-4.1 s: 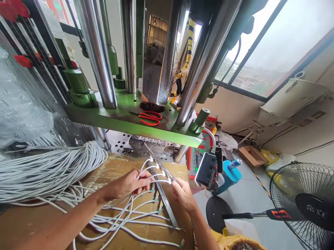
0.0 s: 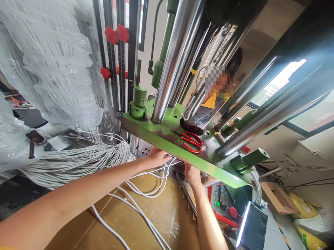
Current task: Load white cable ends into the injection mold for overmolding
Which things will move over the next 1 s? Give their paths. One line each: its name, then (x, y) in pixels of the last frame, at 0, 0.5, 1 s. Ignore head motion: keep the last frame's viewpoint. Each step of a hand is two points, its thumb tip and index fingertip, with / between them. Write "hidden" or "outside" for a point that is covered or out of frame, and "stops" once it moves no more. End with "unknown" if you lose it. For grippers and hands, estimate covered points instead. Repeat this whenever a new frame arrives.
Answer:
left hand: (169, 155)/(169, 154) (153, 169)/(153, 170) (158, 164)/(158, 165)

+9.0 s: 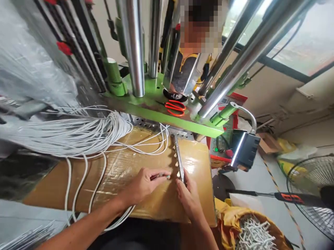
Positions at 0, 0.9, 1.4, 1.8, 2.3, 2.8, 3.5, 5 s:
bunch of three white cables: (130, 205) (150, 188) (145, 190) (141, 192) (142, 191) (145, 182) (146, 179) (150, 176)
left hand: (166, 177)/(170, 176) (169, 181)/(181, 183) (170, 162)/(171, 156) (172, 170)/(177, 171) (173, 167)/(179, 166) (173, 161)/(177, 162) (172, 161)/(176, 162) (174, 157)/(177, 159)

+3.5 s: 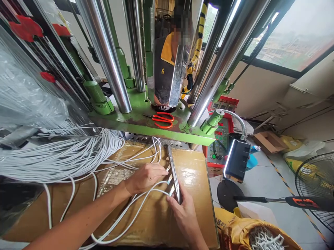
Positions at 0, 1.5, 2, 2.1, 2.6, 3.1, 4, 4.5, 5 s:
metal fixture bar with pins: (174, 174) (173, 172) (181, 171) (181, 170) (180, 165) (186, 177) stops
metal fixture bar with pins: hidden hidden hidden hidden hidden hidden (170, 131) (167, 132) (162, 131)
bunch of four white cables: (151, 153) (151, 153) (151, 153) (151, 153) (151, 153) (151, 153) (150, 149) (146, 148) (138, 142)
bunch of three white cables: (137, 199) (141, 194) (149, 199) stops
right hand: (168, 196)/(169, 187) (170, 197)/(169, 186) (184, 199)/(188, 183) (185, 200)/(189, 183) (184, 180)/(186, 170) (162, 121)/(166, 120) unknown

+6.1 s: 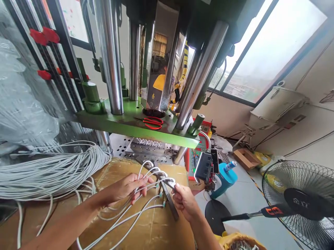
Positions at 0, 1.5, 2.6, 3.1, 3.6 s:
metal fixture bar with pins: (170, 200) (166, 188) hidden hidden hidden
bunch of four white cables: (138, 183) (79, 141) hidden hidden hidden
bunch of three white cables: (133, 215) (131, 218) hidden hidden (140, 168)
left hand: (149, 178)/(153, 183) (99, 145)/(100, 140) unknown
right hand: (176, 183)/(174, 193) (173, 203)/(173, 195) unknown

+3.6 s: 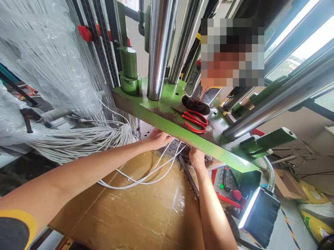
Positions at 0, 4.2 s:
bunch of three white cables: (163, 162) (156, 171)
left hand: (173, 137)/(173, 137) (149, 242)/(152, 245)

